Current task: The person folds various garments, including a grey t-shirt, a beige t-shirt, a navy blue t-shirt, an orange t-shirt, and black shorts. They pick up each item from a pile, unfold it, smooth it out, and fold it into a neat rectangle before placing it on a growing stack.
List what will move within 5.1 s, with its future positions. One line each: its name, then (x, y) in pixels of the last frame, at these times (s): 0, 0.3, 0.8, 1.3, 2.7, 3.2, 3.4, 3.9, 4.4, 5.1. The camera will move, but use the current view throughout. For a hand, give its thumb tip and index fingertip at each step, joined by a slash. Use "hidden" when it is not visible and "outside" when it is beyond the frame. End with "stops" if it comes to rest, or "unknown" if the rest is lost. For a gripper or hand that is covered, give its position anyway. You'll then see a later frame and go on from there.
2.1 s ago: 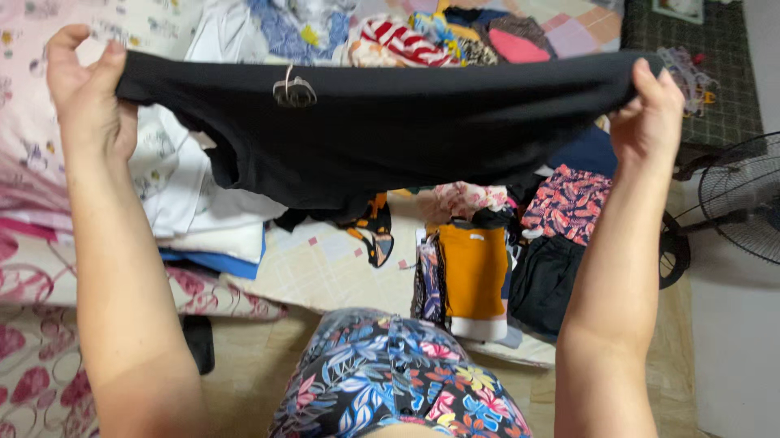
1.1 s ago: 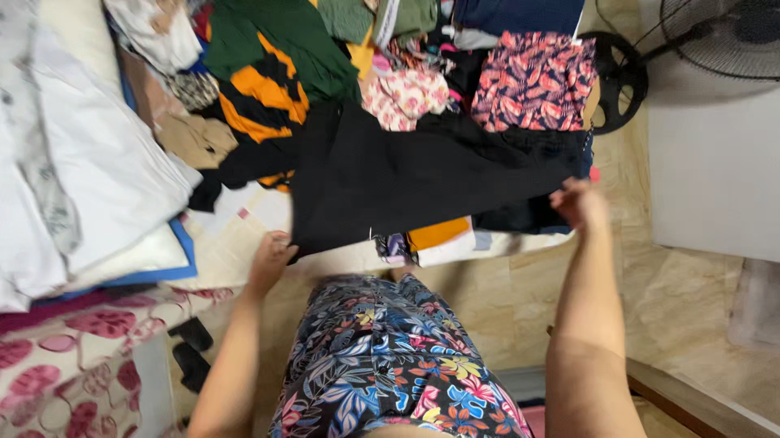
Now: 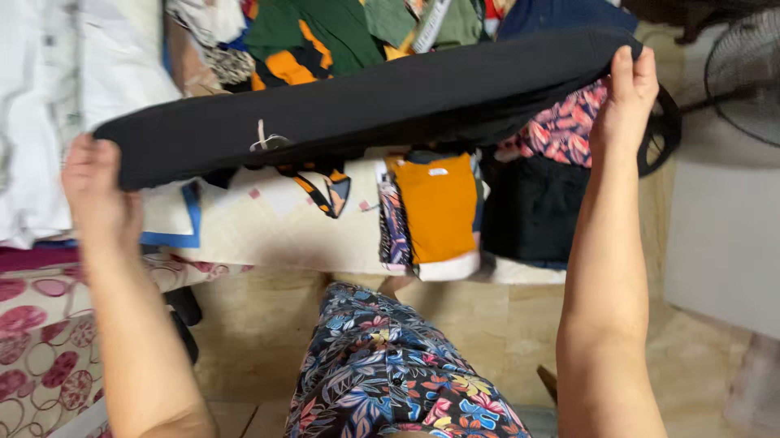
black long-sleeved shirt: (372, 107) (321, 113) outside (337, 72) (328, 98) (337, 111) (339, 111) (344, 120) (330, 107) (330, 97)
left hand: (115, 146)/(109, 146) (10, 87)/outside outside (229, 152)/(223, 149) (283, 150)/(299, 160) (299, 143)/(297, 152) (281, 147)/(282, 147) (301, 180)/(297, 177) (272, 154)/(292, 166) (308, 139)/(301, 130)
right hand: (625, 52)/(620, 52) (605, 23)/(607, 50) outside (477, 80)/(481, 71) (352, 106)/(344, 101) (333, 196)/(356, 170) (356, 188)/(354, 177) (401, 157)/(410, 152) (396, 136)/(397, 139) (410, 132)/(412, 114)

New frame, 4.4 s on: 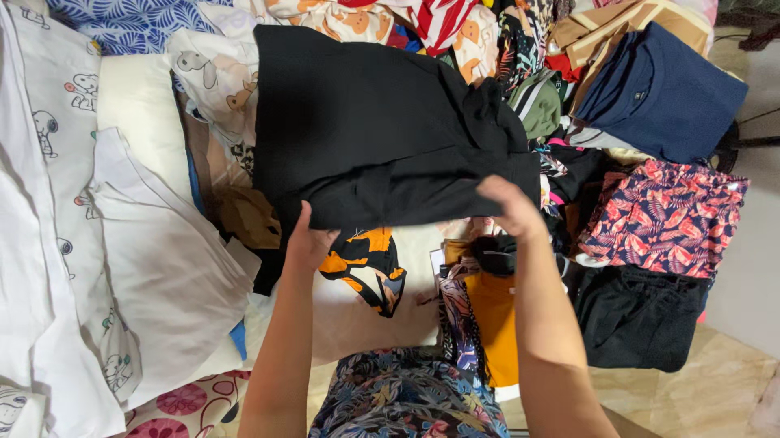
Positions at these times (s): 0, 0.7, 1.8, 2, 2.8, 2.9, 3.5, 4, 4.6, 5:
black long-sleeved shirt: (384, 140) (389, 134) (396, 140) (398, 141) (401, 145) (403, 143) (395, 148) (385, 174) (383, 186) (407, 182)
left hand: (307, 203)/(327, 206) (356, 188)/(347, 176) (353, 201)/(358, 166) (351, 201)/(357, 166) (329, 160)/(323, 145) (303, 113)/(283, 92) (282, 95)/(281, 85) (322, 204)/(311, 190) (336, 205)/(316, 198) (343, 210)/(324, 195)
right hand: (474, 194)/(472, 194) (495, 194)/(499, 169) (544, 116)/(545, 116) (570, 105)/(557, 108) (539, 111)/(583, 79) (539, 112)/(576, 85) (573, 142)/(577, 123) (454, 143)/(448, 131) (343, 160)/(351, 143) (314, 161)/(331, 151)

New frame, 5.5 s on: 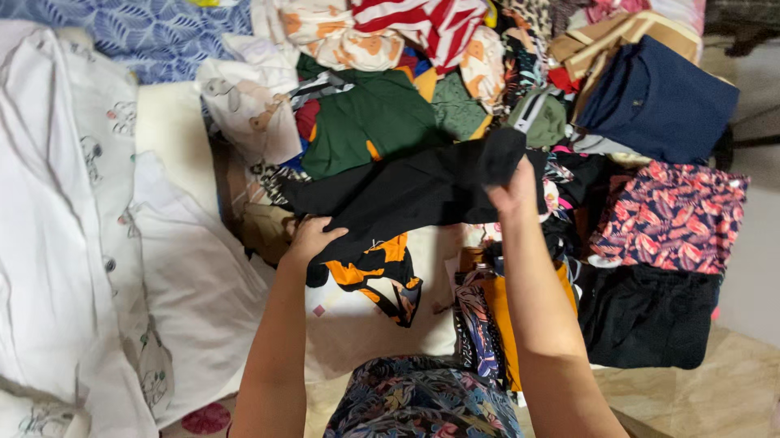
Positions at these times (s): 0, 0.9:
left hand: (345, 231)/(330, 220) (376, 201)/(367, 190)
right hand: (508, 144)/(493, 140) (447, 202)/(456, 191)

